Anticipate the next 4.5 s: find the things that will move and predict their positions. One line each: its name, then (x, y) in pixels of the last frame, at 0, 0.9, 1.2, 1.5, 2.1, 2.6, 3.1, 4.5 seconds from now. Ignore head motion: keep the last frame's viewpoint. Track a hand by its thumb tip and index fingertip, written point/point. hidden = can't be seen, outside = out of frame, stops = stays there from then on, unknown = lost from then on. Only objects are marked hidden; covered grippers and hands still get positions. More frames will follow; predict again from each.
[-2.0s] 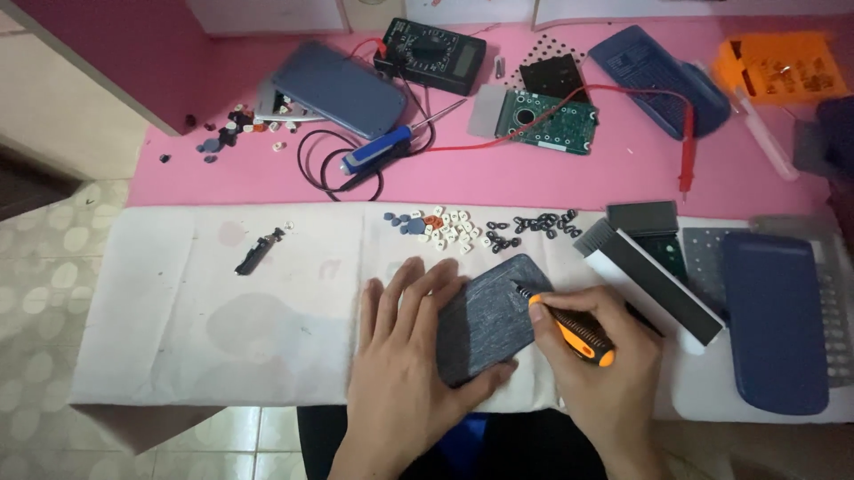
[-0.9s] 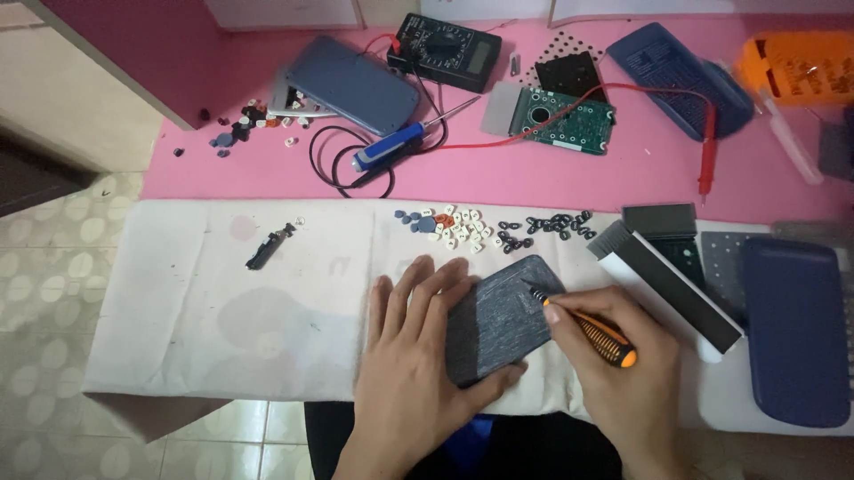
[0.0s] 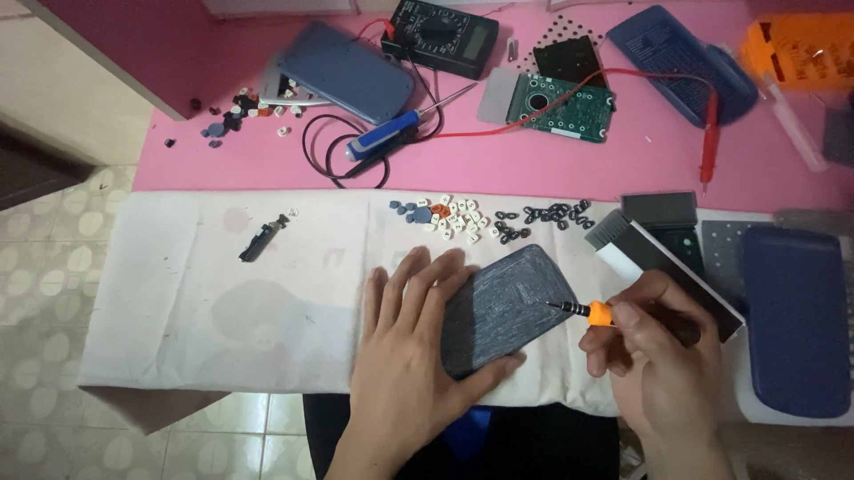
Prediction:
orange and black screwdriver: (606, 315) (584, 315) stops
right hand: (619, 304)/(618, 311) (553, 294)/(570, 313) (558, 291)/(573, 310) (561, 288)/(575, 313) (559, 290)/(574, 318) (564, 286)/(572, 312) (565, 288)/(576, 317) (558, 287)/(570, 312)

